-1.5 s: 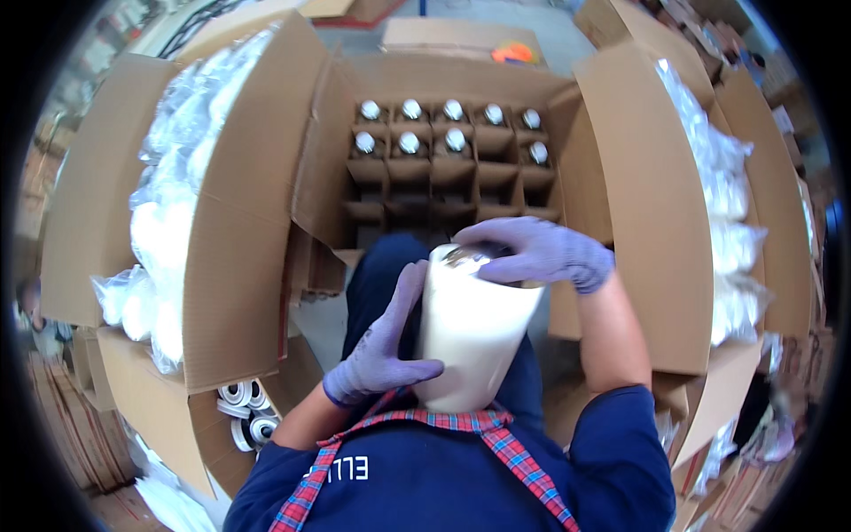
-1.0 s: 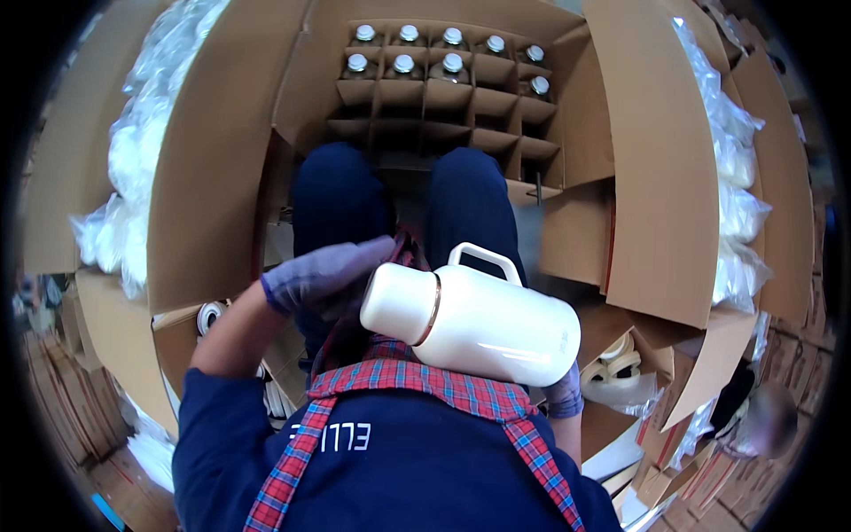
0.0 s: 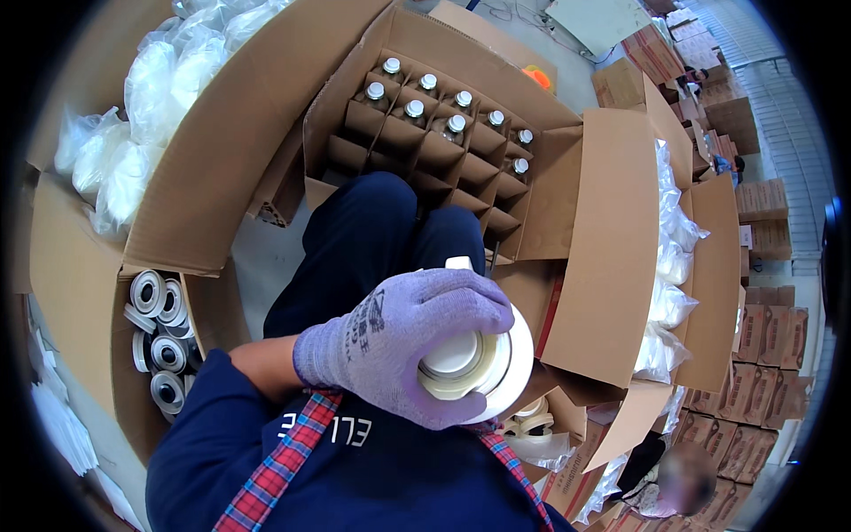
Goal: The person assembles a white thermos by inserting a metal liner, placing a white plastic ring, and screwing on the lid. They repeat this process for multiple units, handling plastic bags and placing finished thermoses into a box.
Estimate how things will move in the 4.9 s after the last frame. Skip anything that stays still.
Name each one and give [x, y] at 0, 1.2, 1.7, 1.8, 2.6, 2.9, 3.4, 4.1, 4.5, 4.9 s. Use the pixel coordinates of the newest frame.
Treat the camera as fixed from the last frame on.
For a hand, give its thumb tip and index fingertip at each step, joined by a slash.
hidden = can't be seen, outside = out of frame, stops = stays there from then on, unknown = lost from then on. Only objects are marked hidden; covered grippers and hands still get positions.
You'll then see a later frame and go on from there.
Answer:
white thermos body with handle: [495, 352] [481, 305] [477, 338] [476, 300] [346, 235] [369, 234] [418, 264] [413, 273] stops
white thermos cup lid: hidden [435, 237] [407, 336] [387, 267] [333, 334] [338, 330] [382, 353] stops
white base ring with black center: hidden hidden hidden hidden [496, 432] [455, 391] [478, 403] [477, 390] [494, 203] [490, 148]
left hand: [473, 397]/[514, 324] [410, 206]/[430, 185] [396, 368]/[464, 295] [373, 285]/[397, 231] [387, 171]/[397, 170] [406, 172]/[418, 132] [436, 276]/[464, 267] [493, 413]/[525, 334] [480, 272]/[463, 154] [478, 211]/[458, 96]
right hand: [511, 382]/[510, 363] [522, 327]/[523, 309] [508, 328]/[506, 307] [545, 328]/[535, 304] [507, 419]/[506, 421] [452, 380]/[455, 401] [464, 397]/[470, 406] [493, 400]/[498, 383] [501, 253]/[518, 207] [476, 193]/[527, 136]

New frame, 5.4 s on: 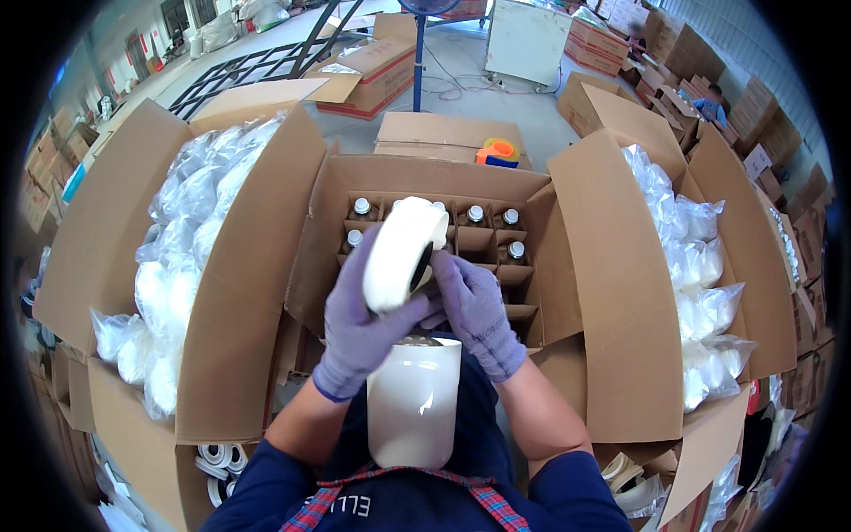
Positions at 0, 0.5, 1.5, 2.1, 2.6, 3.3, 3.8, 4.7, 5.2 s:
white thermos body with handle: [414, 403] [414, 403] [409, 409] [412, 391] [428, 400] [484, 464] [476, 487] [460, 419] [421, 411]
white thermos cup lid: hidden hidden hidden hidden hidden [397, 466] [394, 448] [409, 467] [412, 475]
white base ring with black center: [404, 255] [414, 313] [417, 330] [410, 290] [364, 288] [371, 297] [371, 297] [371, 297] [375, 311]
silver thermos liner: [418, 342] [418, 342] [418, 342] [418, 342] [438, 354] [555, 455] [530, 428] [478, 370] [422, 349]
left hand: [417, 306]/[377, 226] [378, 348]/[413, 299] [377, 355]/[398, 335] [385, 314]/[382, 281] [344, 285]/[350, 287] [403, 439]/[402, 404] [389, 436]/[404, 422] [394, 449]/[395, 442] [366, 299]/[347, 290]
right hand: [417, 289]/[438, 242] [459, 307]/[448, 278] [457, 358]/[436, 334] [447, 279]/[431, 274] [445, 380]/[431, 343] [541, 490]/[560, 434] [525, 508]/[523, 485] [492, 382]/[507, 378] [505, 348]/[505, 320]

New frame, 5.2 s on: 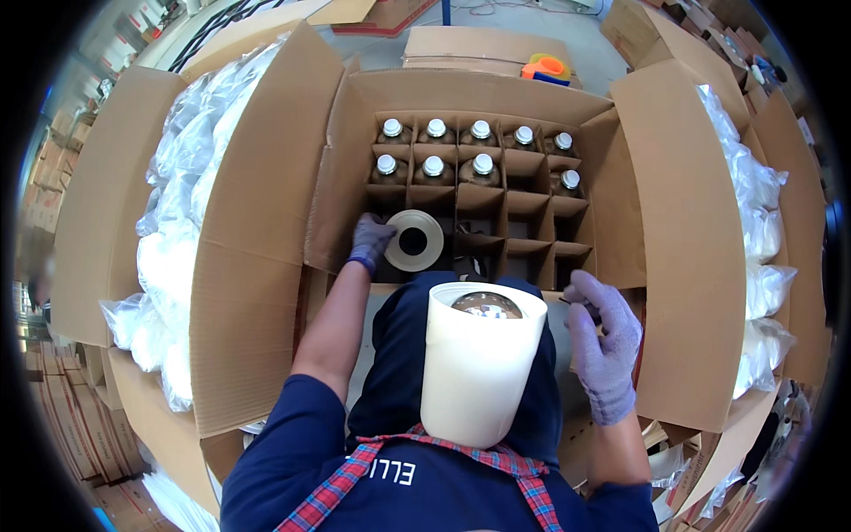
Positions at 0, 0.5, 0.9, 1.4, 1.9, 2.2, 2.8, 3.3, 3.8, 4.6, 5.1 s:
white thermos body with handle: [479, 370] [479, 370] [479, 370] [479, 370] [479, 370] [479, 370] [461, 386] [444, 392] [438, 376] [447, 389] [469, 386]
white base ring with black center: [412, 241] [430, 236] [468, 286] [465, 255] [461, 229] [482, 226] [475, 291] [466, 307] [466, 294] [484, 306] [484, 301]
left hand: [402, 229]/[380, 218] [437, 324]/[358, 225] [488, 401]/[398, 318] [466, 334]/[405, 215] [467, 325]/[397, 211] [457, 310]/[439, 196] [421, 331]/[456, 284] [436, 273]/[445, 256] [433, 265]/[450, 235] [451, 261]/[478, 238] [426, 289]/[455, 255]
right hand: [573, 311]/[577, 277] [448, 296]/[472, 220] [499, 307]/[508, 223] [489, 300]/[536, 219] [455, 273]/[505, 177] [550, 230]/[562, 199] [522, 332]/[502, 281] [520, 394]/[499, 321] [513, 378]/[500, 313] [479, 420]/[460, 327] [545, 304]/[500, 276]

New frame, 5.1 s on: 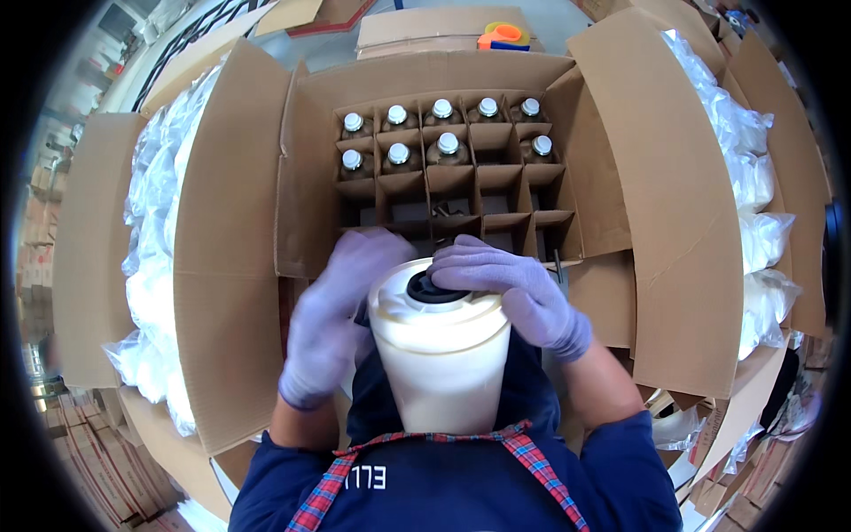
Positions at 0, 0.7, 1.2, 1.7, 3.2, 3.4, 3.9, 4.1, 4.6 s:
white thermos body with handle: [443, 386] [437, 386] [452, 384] [452, 350] [440, 367] [441, 370] [437, 363] [437, 363] [442, 379]
white base ring with black center: [439, 301] [440, 307] [429, 315] [446, 277] [434, 304] [437, 313] [412, 259] [500, 233] [500, 233]
left hand: [376, 298]/[403, 257] [363, 324]/[409, 297] [446, 382]/[398, 302] [401, 300]/[386, 259] [326, 240]/[375, 215] [373, 300]/[411, 254] [366, 260]/[349, 202] [364, 198]/[375, 161] [365, 313]/[396, 273]
right hand: [498, 298]/[450, 273] [458, 307]/[442, 279] [458, 259]/[424, 251] [504, 286]/[476, 225] [471, 300]/[455, 210] [445, 295]/[446, 242] [469, 268]/[456, 199] [403, 150]/[378, 151] [449, 327]/[426, 286]

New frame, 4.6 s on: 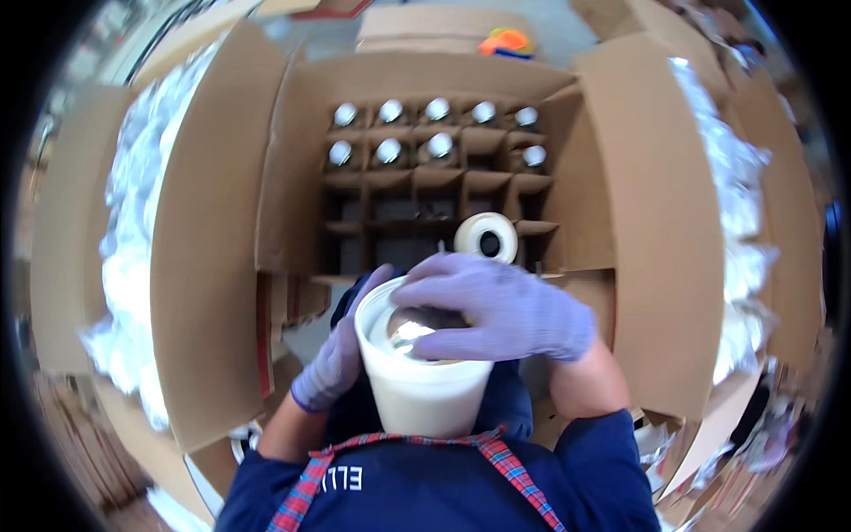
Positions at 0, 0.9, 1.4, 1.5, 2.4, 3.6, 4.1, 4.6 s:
white thermos body with handle: [425, 386] [505, 429] [496, 426] [503, 426] [526, 414] [493, 415] [489, 430] [487, 407]
white thermos cup lid: hidden [419, 412] [359, 395] [375, 410] [414, 412] stops
silver thermos liner: [425, 329] hidden hidden hidden [456, 408] hidden hidden hidden
left hand: [349, 314]/[381, 273] [424, 440]/[433, 394] [389, 388]/[398, 385] [379, 417]/[393, 387] [482, 471]/[440, 461] [395, 488]/[410, 464] [402, 489]/[407, 459] [412, 469]/[391, 411]
right hand: [436, 334]/[414, 290] [545, 416]/[535, 394] [540, 440]/[544, 408] [540, 432]/[541, 404] [502, 413]/[543, 379] [523, 422]/[536, 387] [542, 410]/[541, 381] [574, 382]/[546, 368]

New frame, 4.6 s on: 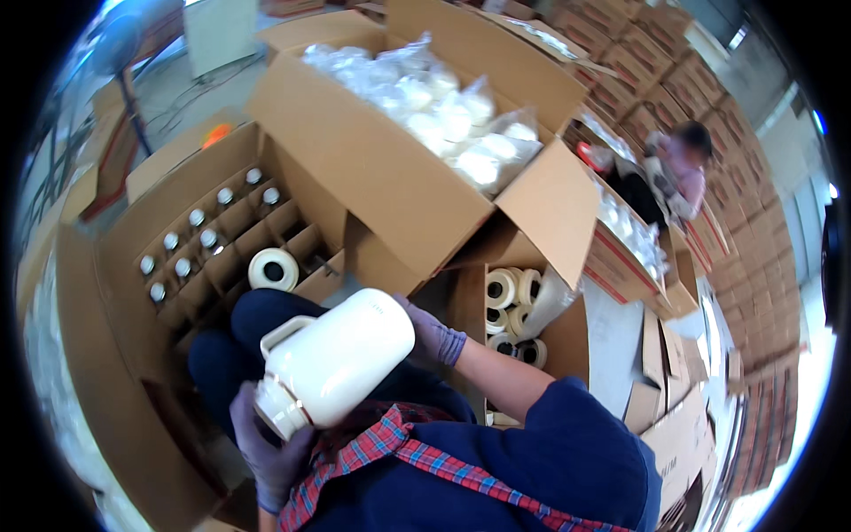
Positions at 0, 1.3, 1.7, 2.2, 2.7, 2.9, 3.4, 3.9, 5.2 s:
white thermos body with handle: [339, 359] [204, 325] [254, 326] [251, 335] [275, 356] [275, 356] [275, 356] [276, 374] [286, 350]
silver thermos liner: hidden [226, 220] [230, 208] [250, 207] stops
silver thermos liner: [271, 198] [271, 198] [271, 198] [283, 194] [212, 165] [133, 190] [131, 238] [346, 218] [196, 401]
left hand: [308, 433]/[248, 385] [170, 389]/[169, 389] [192, 379]/[190, 378] [197, 396]/[190, 394] [245, 448]/[179, 403] [204, 350]/[114, 307] [122, 293]/[103, 261] [215, 444]/[202, 426] [241, 417]/[169, 353]
right hand: [396, 297]/[371, 308] [262, 195]/[256, 203] [261, 199]/[270, 205] [286, 207]/[285, 193] [230, 188]/[216, 152] [191, 213]/[164, 148] [271, 257]/[260, 184] [414, 181]/[392, 169] [288, 378]/[255, 340]

